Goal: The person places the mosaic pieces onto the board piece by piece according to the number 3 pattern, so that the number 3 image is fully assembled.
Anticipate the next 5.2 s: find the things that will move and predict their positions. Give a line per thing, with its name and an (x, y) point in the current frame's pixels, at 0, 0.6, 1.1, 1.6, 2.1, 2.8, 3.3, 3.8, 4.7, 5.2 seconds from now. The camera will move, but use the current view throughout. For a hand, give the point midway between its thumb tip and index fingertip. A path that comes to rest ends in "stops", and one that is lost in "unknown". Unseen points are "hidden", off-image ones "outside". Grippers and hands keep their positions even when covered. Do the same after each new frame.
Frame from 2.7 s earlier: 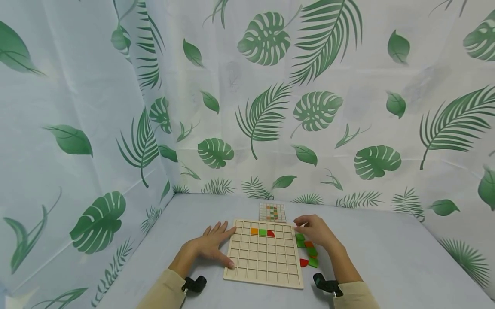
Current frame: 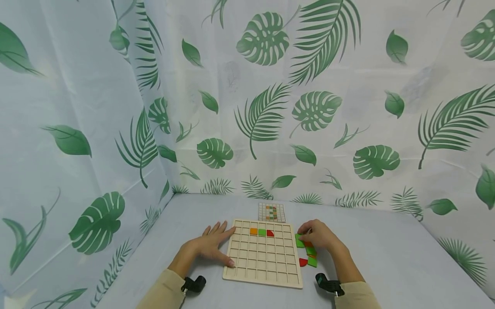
green square mosaic tile: (299, 237) (299, 233) (296, 227) (293, 224) (287, 225) (279, 224) (275, 227) (273, 233) (271, 239) (270, 240)
right hand: (306, 236) (306, 230) (303, 225) (300, 223) (294, 224) (286, 224) (281, 228) (279, 233) (278, 239) (277, 240)

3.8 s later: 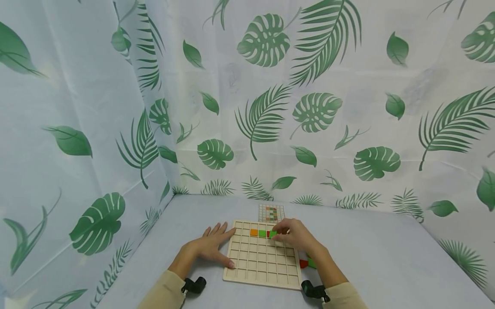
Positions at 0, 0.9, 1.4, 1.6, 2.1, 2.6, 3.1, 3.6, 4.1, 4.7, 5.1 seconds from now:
right hand: (280, 234) (278, 241) (278, 241) (278, 242) (278, 242) (278, 241) (278, 242) (284, 230) (293, 228) (300, 229) (303, 230)

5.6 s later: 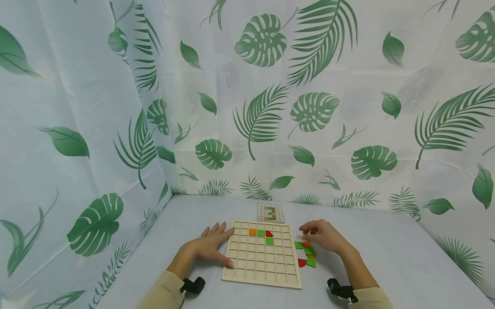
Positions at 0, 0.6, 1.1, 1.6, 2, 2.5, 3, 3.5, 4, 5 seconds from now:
orange square mosaic tile: (307, 245) (307, 245) (307, 245) (308, 244) (309, 242) (304, 232) (299, 229) (289, 230) (275, 226) (270, 237)
right hand: (308, 233) (312, 241) (314, 243) (314, 244) (315, 242) (311, 231) (305, 228) (295, 229) (280, 225) (276, 235)

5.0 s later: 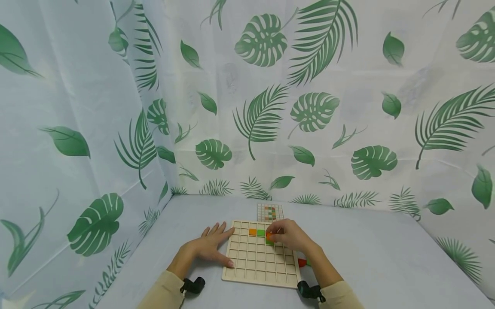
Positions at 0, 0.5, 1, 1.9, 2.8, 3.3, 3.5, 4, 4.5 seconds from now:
orange square mosaic tile: (270, 237) (270, 241) (269, 243) (270, 248) stops
right hand: (276, 235) (276, 236) (276, 239) (275, 244) (276, 247) (275, 248) (276, 247) (281, 232) (288, 230)

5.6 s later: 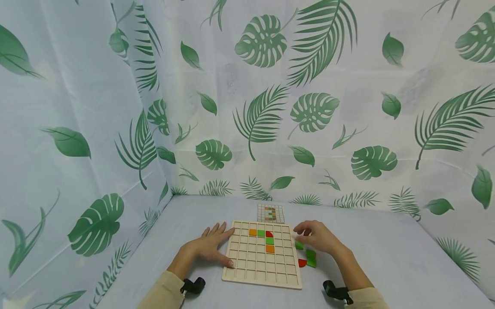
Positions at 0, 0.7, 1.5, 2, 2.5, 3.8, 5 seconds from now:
green square mosaic tile: (299, 245) (298, 245) (298, 243) (295, 237) (288, 234) (267, 239) (262, 245)
right hand: (302, 235) (303, 244) (304, 244) (301, 235) (294, 230) (273, 235) (269, 241)

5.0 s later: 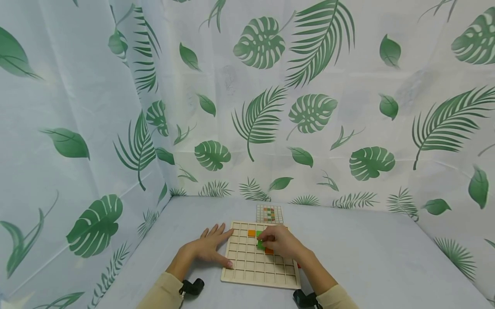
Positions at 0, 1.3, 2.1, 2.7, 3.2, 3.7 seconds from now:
right hand: (267, 242) (266, 247) (266, 248) (272, 237) (285, 228) (297, 227)

